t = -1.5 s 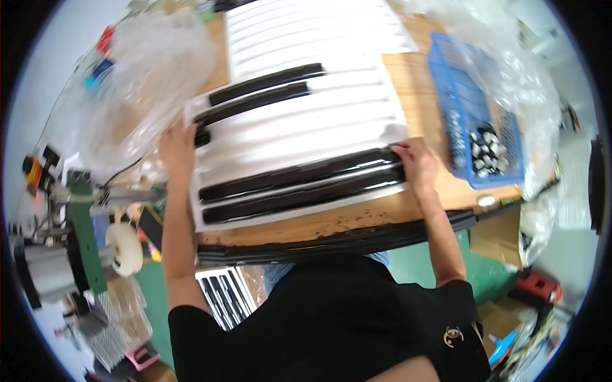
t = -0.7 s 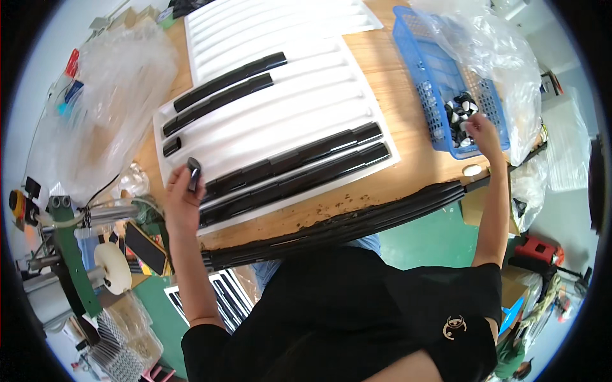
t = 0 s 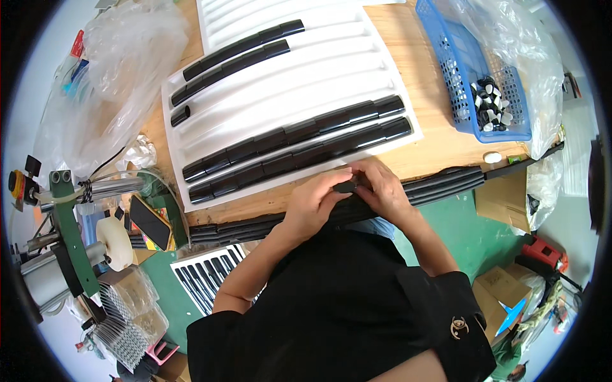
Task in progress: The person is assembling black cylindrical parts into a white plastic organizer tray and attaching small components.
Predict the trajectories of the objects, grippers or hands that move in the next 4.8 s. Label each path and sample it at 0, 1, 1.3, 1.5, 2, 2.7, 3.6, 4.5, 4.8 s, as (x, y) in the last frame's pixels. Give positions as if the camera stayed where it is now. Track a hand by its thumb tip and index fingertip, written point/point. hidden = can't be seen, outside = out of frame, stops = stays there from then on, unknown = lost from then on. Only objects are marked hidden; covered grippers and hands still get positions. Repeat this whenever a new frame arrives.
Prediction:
black oval shell: (345, 185) (355, 182) (359, 137) (380, 84) stops
black oval shell: (181, 116) (181, 116) (181, 116) (181, 116) (181, 116) (182, 114) (353, 181) (342, 171) (338, 88)
small black and white insert: hidden hidden hidden hidden (491, 103) (345, 182) (362, 181) hidden hidden
left hand: (341, 193)/(347, 172) (347, 187)/(355, 172) (364, 146)/(356, 127) (381, 93)/(371, 76) (384, 96)/(372, 81) (185, 117)/(171, 119) (346, 187)/(358, 169) (336, 175)/(343, 160) (333, 98)/(325, 84)
right hand: (359, 187)/(353, 168) (362, 178)/(357, 156) (439, 141)/(436, 130) (481, 113)/(483, 111) (492, 100)/(493, 100) (357, 183)/(356, 170) (364, 187)/(363, 171) (387, 162)/(380, 150) (492, 88)/(484, 74)

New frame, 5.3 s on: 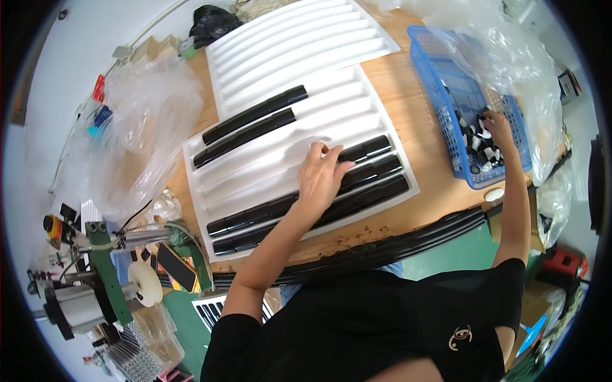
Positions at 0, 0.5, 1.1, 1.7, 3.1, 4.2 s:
black oval shell: (227, 143) (227, 146) (235, 167) (362, 238) (323, 165) (324, 167)
black oval shell: (211, 153) (211, 153) (211, 153) (211, 153) (211, 153) (285, 205)
small black and white insert: hidden (488, 123) (448, 163) (370, 234) hidden hidden
small black and white insert: hidden hidden hidden hidden (471, 141) (352, 238)
left hand: (340, 160)/(334, 149) (234, 147)/(229, 139) (241, 175)/(232, 161) (359, 245)/(364, 228) (329, 166)/(314, 157) (281, 212)/(277, 183)
right hand: (485, 121)/(484, 114) (489, 128)/(489, 120) (465, 165)/(459, 157) (367, 242)/(364, 212) (468, 148)/(473, 141) (354, 244)/(352, 227)

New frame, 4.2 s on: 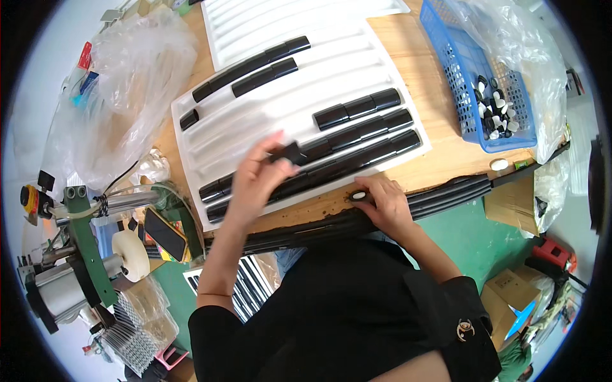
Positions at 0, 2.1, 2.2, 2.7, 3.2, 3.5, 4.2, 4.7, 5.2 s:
black oval shell: (288, 154) (293, 127) (296, 127) stops
black oval shell: (189, 119) (189, 119) (189, 119) (186, 117) (222, 144) (338, 183) (362, 195) (362, 190) (290, 154)
small black and white insert: hidden hidden hidden (478, 113) (363, 194) (362, 193) hidden hidden hidden
left hand: (283, 163)/(278, 131) (290, 131)/(279, 121) (295, 134)/(280, 122) (198, 123)/(197, 112) (218, 149)/(209, 128) (339, 193)/(337, 172) (359, 199)/(364, 186) (358, 200)/(365, 188) (300, 159)/(285, 144)
right hand: (359, 203)/(359, 183) (476, 104)/(473, 89) (473, 102)/(472, 88) (468, 122)/(469, 104) (364, 200)/(366, 184) (365, 201)/(365, 185) (370, 199)/(369, 182) (365, 197)/(365, 177) (467, 111)/(467, 103)

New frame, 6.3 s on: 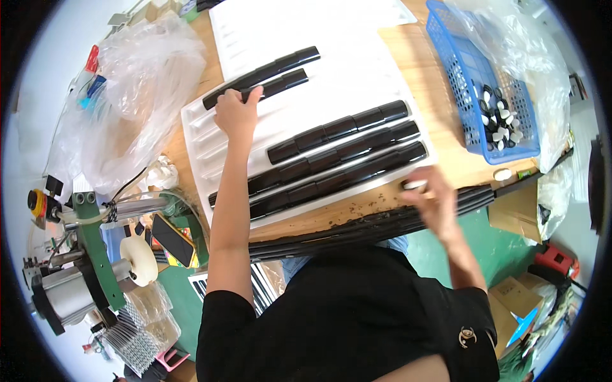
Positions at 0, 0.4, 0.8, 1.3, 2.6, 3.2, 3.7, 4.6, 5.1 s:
black oval shell: (250, 95) (312, 175) (351, 197) (371, 204) (253, 158) (262, 163) stops
black oval shell: (274, 87) (274, 87) (274, 87) (274, 87) (274, 87) (272, 85) (269, 83) (372, 207) (371, 212)
small black and white insert: (413, 184) (371, 204) (369, 204) hidden hidden hidden hidden hidden hidden
small black and white insert: hidden hidden hidden hidden hidden (495, 117) (382, 204) hidden hidden
left hand: (256, 90)/(239, 100) (307, 170)/(307, 162) (342, 194)/(351, 182) (369, 211)/(374, 193) (246, 160)/(236, 154) (282, 92)/(273, 85) (274, 88)/(260, 80) (367, 211)/(372, 199) (362, 215)/(368, 204)
right hand: (408, 191)/(414, 176) (369, 211)/(373, 189) (371, 209)/(375, 177) (373, 210)/(374, 175) (490, 135)/(489, 128) (496, 125)/(498, 116) (379, 212)/(384, 193) (376, 211)/(378, 176) (377, 206)/(373, 188)

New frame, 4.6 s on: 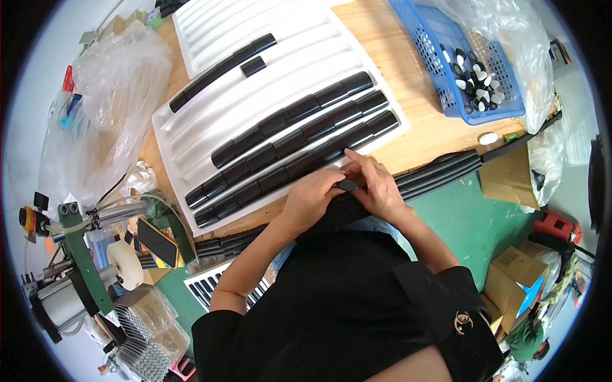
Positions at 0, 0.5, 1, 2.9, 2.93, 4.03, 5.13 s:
black oval shell: (347, 184) (346, 189) (345, 187) (205, 161) (200, 162) (206, 167) (206, 167)
black oval shell: (253, 66) (253, 66) (253, 66) (253, 66) (253, 66) (254, 64) (350, 182)
left hand: (342, 189)/(345, 175) (339, 194)/(342, 182) (341, 193)/(343, 181) (209, 166)/(187, 157) (201, 167)/(182, 160) (255, 71)/(254, 60) (351, 190)/(351, 172)
right hand: (353, 188)/(348, 151) (350, 182)/(346, 164) (348, 183)/(345, 176) (473, 85)/(474, 76) (475, 90)/(476, 79) (361, 182)/(359, 169) (361, 190)/(352, 164)

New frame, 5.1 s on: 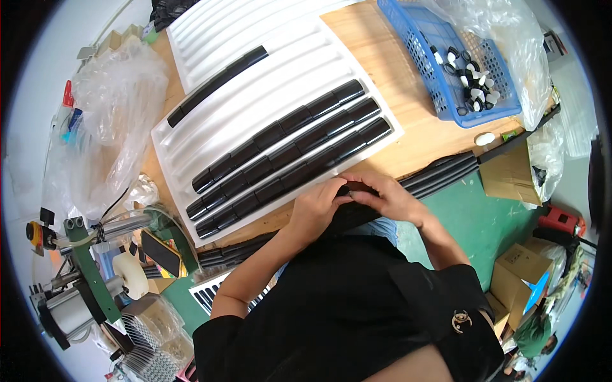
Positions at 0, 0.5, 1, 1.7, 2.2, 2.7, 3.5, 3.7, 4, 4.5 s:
black oval shell: (344, 191) (345, 187) (180, 197) (190, 189) (186, 193) stops
black oval shell: (257, 54) (257, 54) (257, 54) (257, 54) (261, 52) (246, 57) (346, 192) (344, 187) (340, 194) (343, 194)
small black and white insert: hidden hidden hidden hidden (380, 163) (385, 170) (359, 188) hidden hidden hidden
left hand: (346, 198)/(345, 181) (348, 198)/(346, 187) (175, 197)/(170, 193) (188, 186)/(180, 188) (278, 53)/(277, 39) (272, 44)/(264, 40) (345, 200)/(346, 181) (344, 195)/(345, 173) (342, 200)/(341, 184) (344, 197)/(345, 186)
right hand: (356, 198)/(347, 172) (346, 189)/(342, 174) (463, 61)/(461, 53) (491, 62)/(482, 56) (383, 172)/(385, 166) (384, 179)/(388, 163) (354, 194)/(347, 174) (352, 195)/(346, 175) (353, 192)/(341, 168) (347, 192)/(342, 176)

